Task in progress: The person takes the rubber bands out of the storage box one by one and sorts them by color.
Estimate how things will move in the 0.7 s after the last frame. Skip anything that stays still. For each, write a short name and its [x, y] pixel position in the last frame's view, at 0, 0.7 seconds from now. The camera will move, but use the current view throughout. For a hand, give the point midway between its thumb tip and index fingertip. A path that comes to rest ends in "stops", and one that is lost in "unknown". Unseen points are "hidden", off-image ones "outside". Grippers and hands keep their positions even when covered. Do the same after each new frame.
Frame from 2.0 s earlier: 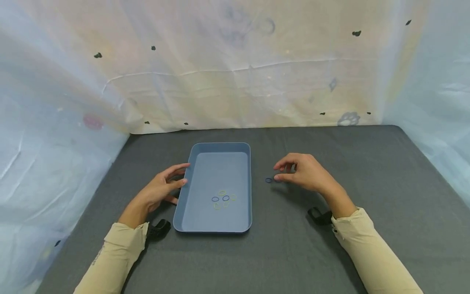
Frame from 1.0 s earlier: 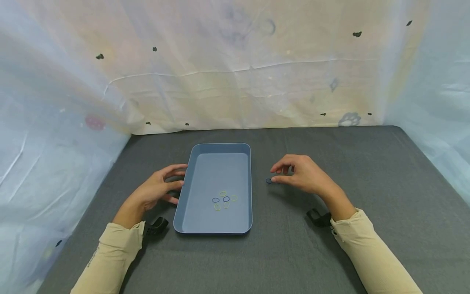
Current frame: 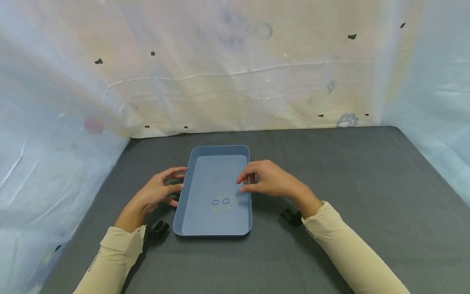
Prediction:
right hand: [237, 189] [225, 198]

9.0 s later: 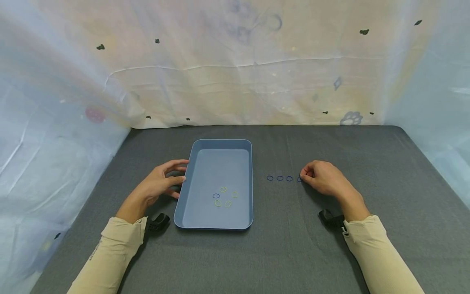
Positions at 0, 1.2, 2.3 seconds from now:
right hand: [300, 178] [295, 173] [284, 174]

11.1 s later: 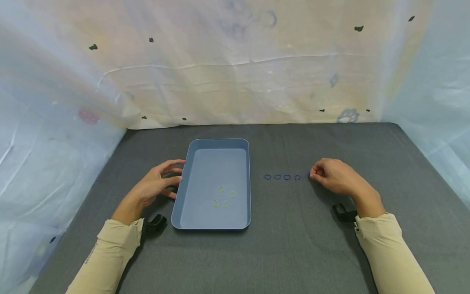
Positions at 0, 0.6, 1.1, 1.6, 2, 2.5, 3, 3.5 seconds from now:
right hand: [310, 178] [309, 180] [310, 181] [310, 177] [308, 174] [301, 172] [292, 175] [282, 178]

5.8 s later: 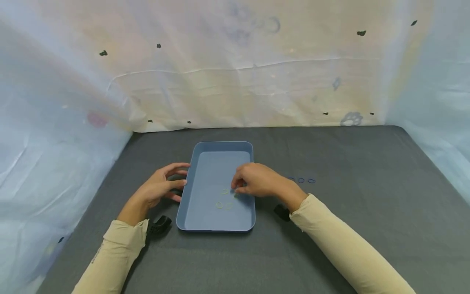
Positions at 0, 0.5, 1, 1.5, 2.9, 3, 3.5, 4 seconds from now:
yellow rubber band: [236, 196] [237, 196] [238, 197] [237, 195] [250, 178] [254, 176] [268, 180] [274, 185]
right hand: [232, 192] [231, 196] [235, 197] [233, 195] [248, 179] [251, 178] [265, 182] [272, 185]

